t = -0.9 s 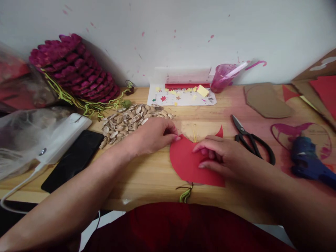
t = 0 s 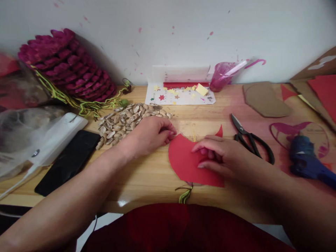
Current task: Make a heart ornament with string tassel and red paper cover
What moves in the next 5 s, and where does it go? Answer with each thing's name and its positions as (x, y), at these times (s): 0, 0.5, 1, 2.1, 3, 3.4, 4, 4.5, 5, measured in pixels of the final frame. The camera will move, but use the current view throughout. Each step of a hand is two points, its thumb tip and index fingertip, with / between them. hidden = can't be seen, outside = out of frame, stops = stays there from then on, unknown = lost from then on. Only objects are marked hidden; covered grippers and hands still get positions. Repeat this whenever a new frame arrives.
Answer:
red paper cutout: (193, 160) (194, 160) (193, 158) (204, 161) (204, 164) (190, 157) (186, 159) (184, 161) (182, 159)
blue hot glue gun: (306, 158) (306, 158) (306, 158) (306, 158) (306, 158) (306, 158) (313, 158) outside (264, 175)
left hand: (171, 133)/(175, 138) (174, 136)/(176, 137) (175, 136)/(175, 137) (185, 169)/(202, 161) (184, 165)/(203, 154) (187, 168)/(211, 158) (183, 165)/(193, 158) (183, 165)/(193, 160) (174, 160)/(186, 157)
right hand: (200, 162)/(194, 154) (200, 163)/(194, 155) (199, 163)/(193, 156) (219, 139)/(217, 135) (212, 138)/(212, 138) (230, 132)/(202, 131) (335, 181)/outside outside (256, 208)/(254, 202)

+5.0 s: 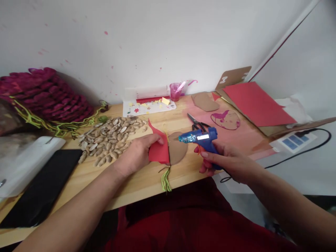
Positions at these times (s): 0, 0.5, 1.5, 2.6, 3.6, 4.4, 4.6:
red paper cutout: (159, 148) (159, 149) (161, 149) (160, 149) (164, 150) (173, 147) (174, 146)
blue hot glue gun: (203, 138) (193, 134) (193, 134) (196, 145) (201, 159) (215, 154) (216, 149)
left hand: (154, 151)/(161, 145) (160, 152)/(163, 145) (158, 151)/(164, 145) (158, 150)/(163, 145) (161, 153)/(170, 137) (163, 153)/(173, 142) (160, 153)/(172, 143)
right hand: (199, 153)/(203, 155) (186, 143)/(194, 148) (187, 143)/(192, 149) (193, 156)/(208, 165) (197, 173)/(206, 179) (218, 169)/(230, 183) (218, 162)/(214, 169)

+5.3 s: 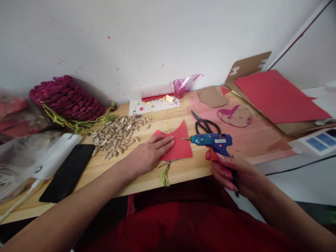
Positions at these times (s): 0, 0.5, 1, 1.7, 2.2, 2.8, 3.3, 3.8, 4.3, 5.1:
left hand: (162, 152)/(174, 142) (165, 160)/(176, 150) (164, 164)/(175, 157) (164, 156)/(174, 147) (164, 152)/(173, 140) (167, 157)/(174, 143) (165, 157)/(175, 145) (164, 153)/(174, 135) (166, 153)/(174, 137) (161, 157)/(176, 157)

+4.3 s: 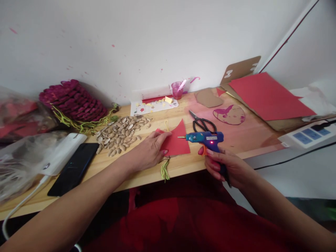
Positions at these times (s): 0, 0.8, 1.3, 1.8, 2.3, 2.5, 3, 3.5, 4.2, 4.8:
red paper cutout: (174, 141) (172, 141) (172, 140) (173, 141) (177, 146) (175, 146) (167, 142) stops
blue hot glue gun: (209, 139) (209, 138) (211, 128) (206, 121) (206, 121) (208, 122) (200, 127) (191, 127) (190, 128) (192, 132)
left hand: (165, 150)/(173, 135) (161, 154)/(174, 153) (160, 155)/(173, 155) (166, 148)/(174, 143) (173, 135)/(186, 130) (172, 135)/(179, 132) (161, 136)/(166, 136) stops
right hand: (206, 150)/(203, 154) (207, 150)/(203, 154) (203, 137)/(202, 138) (198, 129)/(198, 129) (200, 127)/(195, 129) (202, 126)/(198, 131) (195, 134)/(196, 143) (186, 133)/(189, 140) (186, 135)/(190, 142) (188, 138)/(194, 146)

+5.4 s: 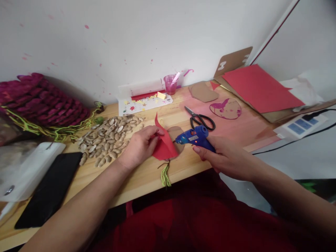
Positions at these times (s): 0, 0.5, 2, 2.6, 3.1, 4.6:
red paper cutout: (165, 145) (165, 145) (175, 140) (176, 143) (176, 142) (170, 140)
blue hot glue gun: (196, 137) (201, 148) (222, 135) (226, 136) (226, 137) (223, 136)
left hand: (157, 137)/(163, 135) (157, 137)/(163, 135) (172, 149)/(174, 136) (173, 150)/(174, 133) (174, 150)/(174, 137) (169, 164)/(183, 149)
right hand: (193, 146)/(205, 155) (198, 158)/(212, 168) (226, 142)/(216, 151) (227, 142)/(220, 151) (228, 144)/(220, 152) (224, 146)/(216, 152)

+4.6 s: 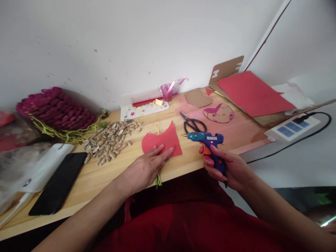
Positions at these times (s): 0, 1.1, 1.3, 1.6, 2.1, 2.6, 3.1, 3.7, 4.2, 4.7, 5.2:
red paper cutout: (163, 143) (169, 150) (166, 147) (166, 146) (167, 147) (167, 147) stops
blue hot glue gun: (209, 139) (200, 127) (199, 126) (194, 129) (191, 131) (187, 129) (185, 129) (185, 131) (187, 132) (189, 136) (192, 143)
left hand: (162, 165)/(174, 151) (172, 143)/(179, 136) (167, 143)/(172, 138) (164, 144)/(170, 140) (164, 145)/(168, 143) (164, 145)/(167, 145) (162, 144)/(167, 144) (164, 144)/(168, 145) (163, 143)/(167, 144) (164, 143)/(168, 144) (165, 142)/(169, 143)
right hand: (210, 148)/(203, 153) (196, 133)/(193, 138) (195, 132)/(193, 139) (189, 136)/(192, 146) (187, 137)/(191, 146) (183, 135)/(184, 138) (182, 135)/(183, 137) (182, 137)/(182, 140) (184, 139)/(187, 142) (186, 142)/(192, 148) (190, 151)/(196, 159)

